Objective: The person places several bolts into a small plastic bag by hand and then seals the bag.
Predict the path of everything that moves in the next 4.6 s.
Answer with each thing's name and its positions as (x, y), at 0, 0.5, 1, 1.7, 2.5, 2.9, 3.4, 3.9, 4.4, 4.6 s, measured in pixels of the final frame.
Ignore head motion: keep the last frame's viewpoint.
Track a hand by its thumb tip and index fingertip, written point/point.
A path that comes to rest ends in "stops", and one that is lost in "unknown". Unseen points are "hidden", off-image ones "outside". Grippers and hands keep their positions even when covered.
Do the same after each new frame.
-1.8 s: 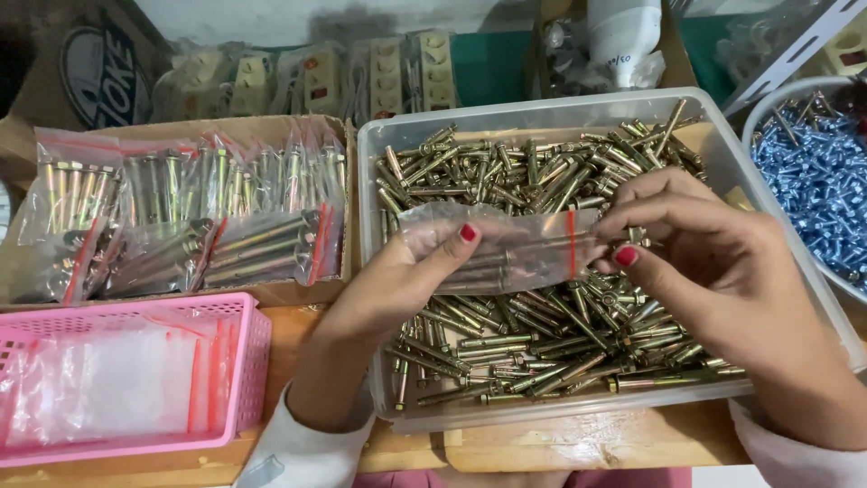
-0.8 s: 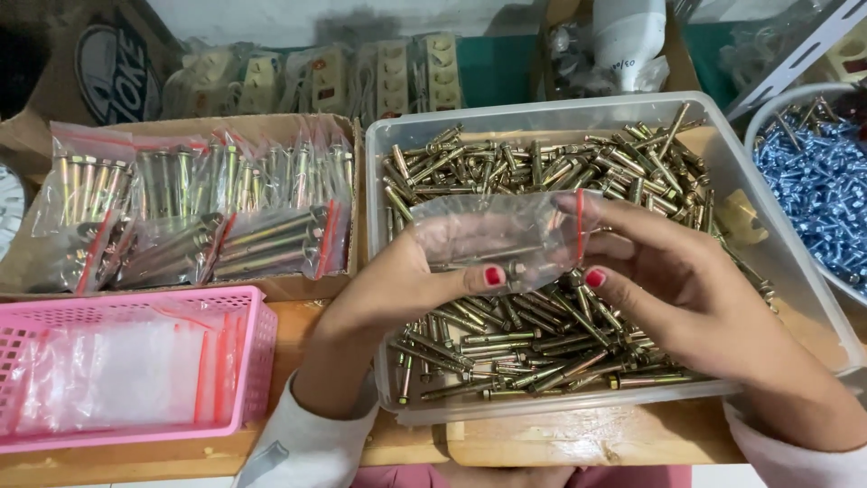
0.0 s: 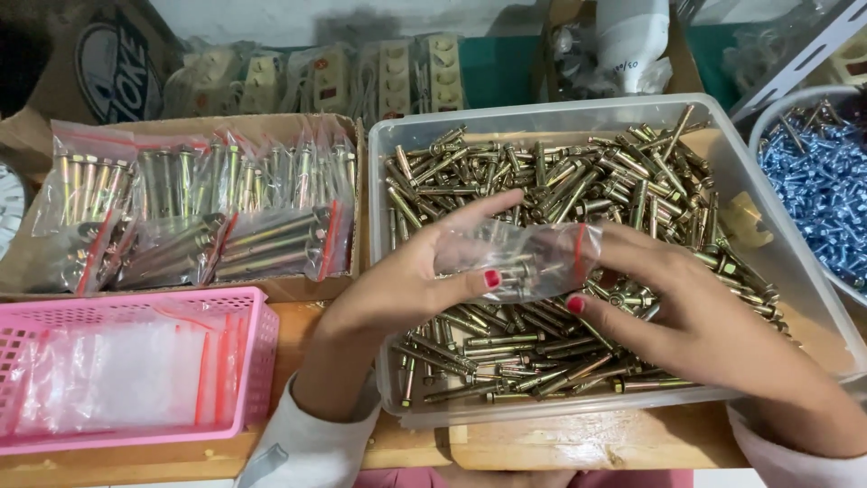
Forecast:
small clear zip bag of bolts: (515, 259) (514, 281) (518, 274) (481, 205) (476, 198) (425, 168) (434, 176) (468, 195) (476, 217) (478, 213)
gold hex bolt: hidden hidden hidden hidden hidden hidden hidden (599, 134) (509, 201) (490, 209)
left hand: (511, 280)/(521, 194) (515, 311)/(533, 193) (512, 309)/(510, 170) (451, 221)/(466, 172) (416, 178)/(472, 171) (369, 168)/(416, 144) (376, 169)/(429, 146) (414, 180)/(465, 172) (427, 191)/(474, 190) (427, 193)/(467, 191)
right hand: (581, 307)/(539, 233) (562, 312)/(534, 287) (576, 315)/(531, 303) (575, 230)/(523, 160) (570, 230)/(528, 146) (604, 305)/(559, 242) (588, 297)/(542, 233) (670, 110)/(711, 112) (565, 174)/(575, 173) (560, 186)/(552, 178)

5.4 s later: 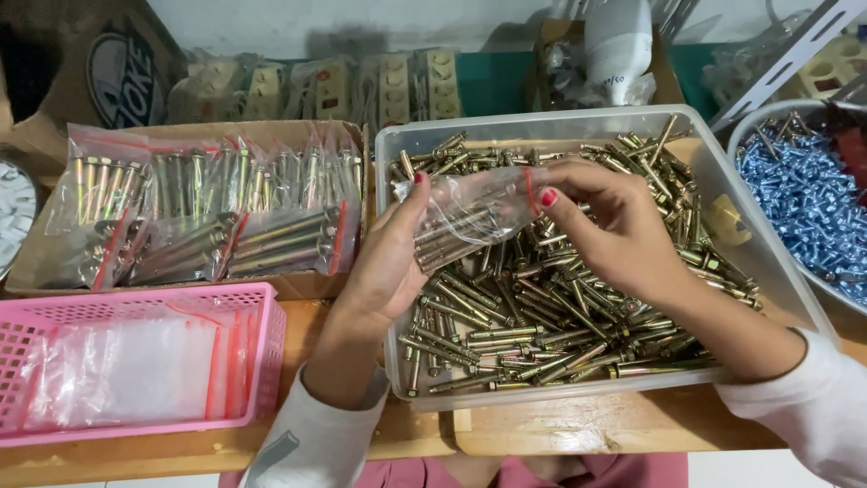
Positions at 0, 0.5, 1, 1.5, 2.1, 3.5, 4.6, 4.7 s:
small clear zip bag of bolts: (474, 214) (482, 217) (438, 164) (450, 174) (467, 188) (494, 209) (511, 246) (510, 246)
gold hex bolt: hidden hidden hidden hidden (538, 153) (523, 174) hidden hidden
left hand: (426, 177)/(475, 181) (425, 181)/(487, 182) (413, 176)/(427, 162) (460, 201)/(445, 163) (471, 219)/(457, 175) (470, 204)/(491, 172) (487, 255)/(515, 232) (515, 280)/(517, 221)
right hand: (542, 200)/(519, 188) (545, 202)/(528, 196) (537, 230)/(521, 220) (539, 246)/(505, 241) (566, 153)/(548, 143) (558, 167)/(570, 140) (571, 214)/(513, 202) (565, 216)/(514, 212)

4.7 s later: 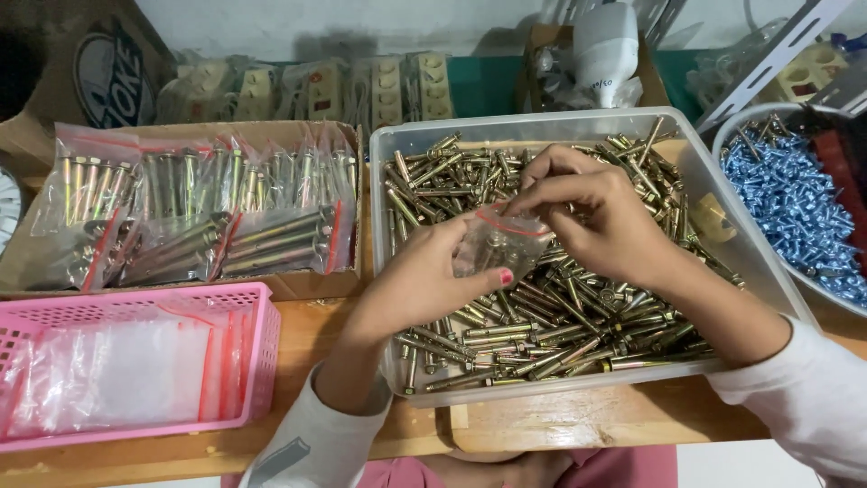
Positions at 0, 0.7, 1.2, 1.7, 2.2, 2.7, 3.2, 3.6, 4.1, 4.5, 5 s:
small clear zip bag of bolts: (504, 244) (491, 243) (499, 249) (501, 247) (503, 245) (507, 247) (513, 253) (512, 256) (510, 260) stops
left hand: (509, 277)/(510, 219) (494, 263)/(480, 233) (489, 273)/(488, 241) (492, 266)/(491, 237) (483, 239)/(490, 219) (477, 220)/(476, 218) (491, 235)/(495, 233) (500, 241)/(508, 230) (505, 246)/(505, 248) (504, 240)/(492, 247) (516, 244)/(467, 254)
right hand: (557, 214)/(508, 210) (521, 269)/(491, 210) (524, 271)/(492, 227) (536, 256)/(512, 231) (556, 228)/(541, 229) (561, 223)/(550, 233) (534, 237)/(531, 236) (524, 238)/(519, 234) (521, 249)/(520, 246) (524, 245)/(550, 239) (539, 260)/(593, 249)

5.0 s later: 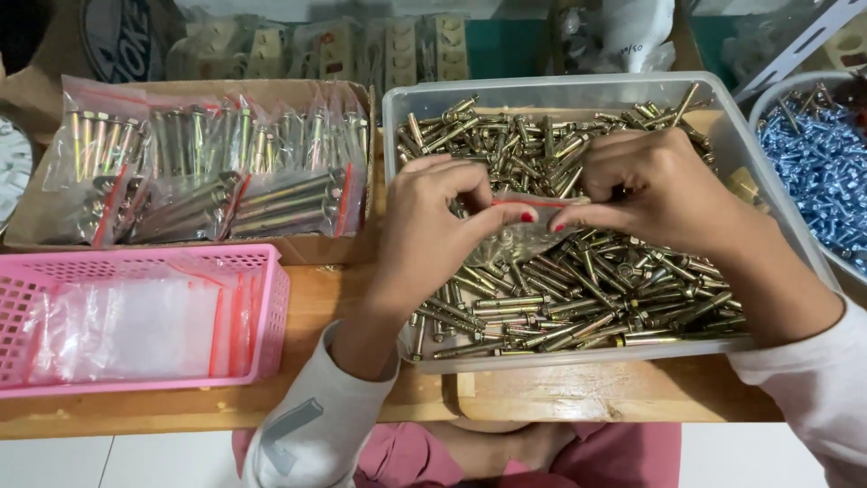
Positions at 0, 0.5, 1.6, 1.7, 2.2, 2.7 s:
small clear zip bag of bolts: (523, 229) (508, 223) (162, 120) (171, 122) (157, 136) (68, 173)
left hand: (533, 211)/(481, 220) (515, 205)/(500, 170) (141, 105)/(148, 110) (132, 110)/(145, 110) (126, 138)/(139, 133) (51, 260)/(63, 259)
right hand: (556, 230)/(614, 219) (539, 228)/(520, 213) (183, 90)/(195, 54) (192, 104)/(194, 54) (195, 133)/(180, 87) (234, 338)/(204, 339)

